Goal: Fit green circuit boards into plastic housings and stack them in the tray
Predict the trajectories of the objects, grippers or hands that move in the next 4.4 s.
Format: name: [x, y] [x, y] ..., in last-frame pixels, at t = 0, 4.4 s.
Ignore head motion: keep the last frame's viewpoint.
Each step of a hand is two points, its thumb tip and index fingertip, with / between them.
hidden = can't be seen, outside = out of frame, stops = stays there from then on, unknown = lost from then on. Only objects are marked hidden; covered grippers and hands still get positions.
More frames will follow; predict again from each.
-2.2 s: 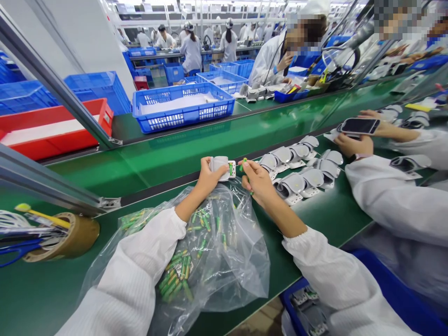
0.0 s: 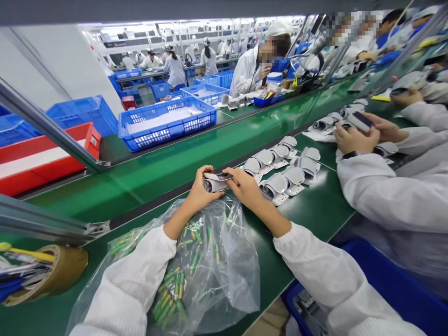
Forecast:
left hand: [225, 193]/[210, 167] [237, 203]/[238, 207]
right hand: [229, 179]/[222, 172] [405, 293]/[415, 310]

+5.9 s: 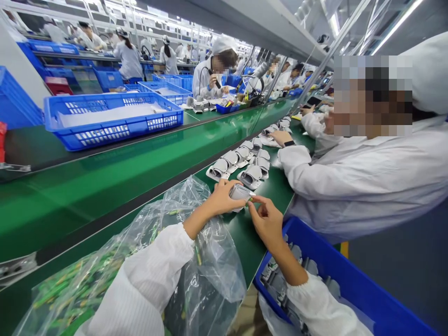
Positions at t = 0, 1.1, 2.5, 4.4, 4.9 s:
left hand: [245, 203]/[242, 186] [245, 199]/[240, 186] [240, 195]/[236, 187] unknown
right hand: [250, 203]/[251, 200] [254, 207]/[250, 203] [243, 207]/[239, 211] [352, 301]/[358, 303] [340, 303]/[356, 315]

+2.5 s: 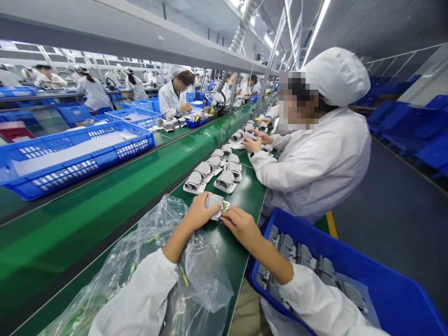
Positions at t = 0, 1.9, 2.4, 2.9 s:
grey plastic housing: [216, 204] hidden hidden [281, 213]
right hand: [223, 217]/[222, 221] [352, 278]/[358, 278] [344, 283]/[361, 292] [340, 267]/[355, 263]

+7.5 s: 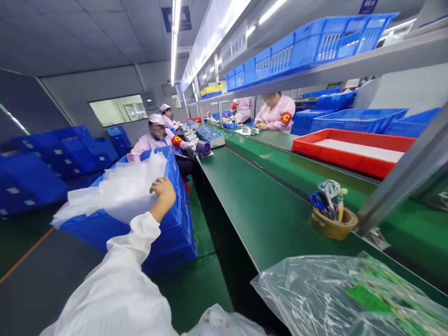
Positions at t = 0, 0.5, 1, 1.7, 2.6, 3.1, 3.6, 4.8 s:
white liner sheet: [133, 187] [354, 286] hidden hidden hidden hidden hidden hidden

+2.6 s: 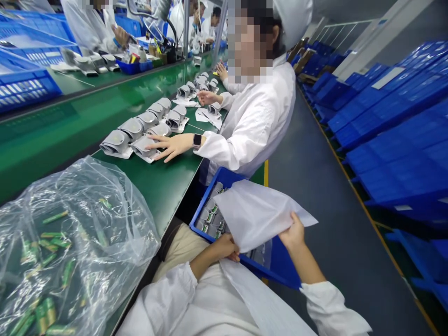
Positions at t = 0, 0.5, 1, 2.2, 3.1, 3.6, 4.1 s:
white liner sheet: [258, 215] [257, 204] [248, 212] [206, 216] [214, 208] [260, 224] [241, 231]
left hand: [243, 252]/[238, 247] [226, 224]/[219, 226] [220, 219]/[214, 221] [217, 236]/[211, 238] [217, 243]/[201, 214] [214, 215]/[209, 200] [231, 227]/[224, 210]
right hand: [290, 209]/[284, 208] [285, 195]/[279, 195] [266, 196]/[268, 201] [212, 213]/[217, 228] [240, 202]/[233, 197] [296, 194]/[273, 197] [237, 217]/[248, 220]

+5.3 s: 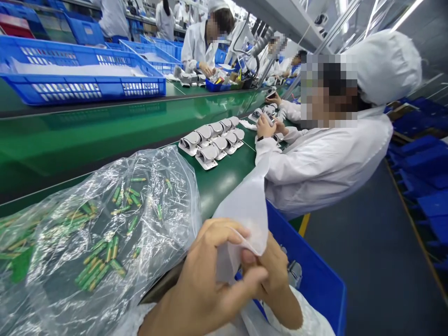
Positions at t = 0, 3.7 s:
right hand: [246, 257]/[224, 251] outside

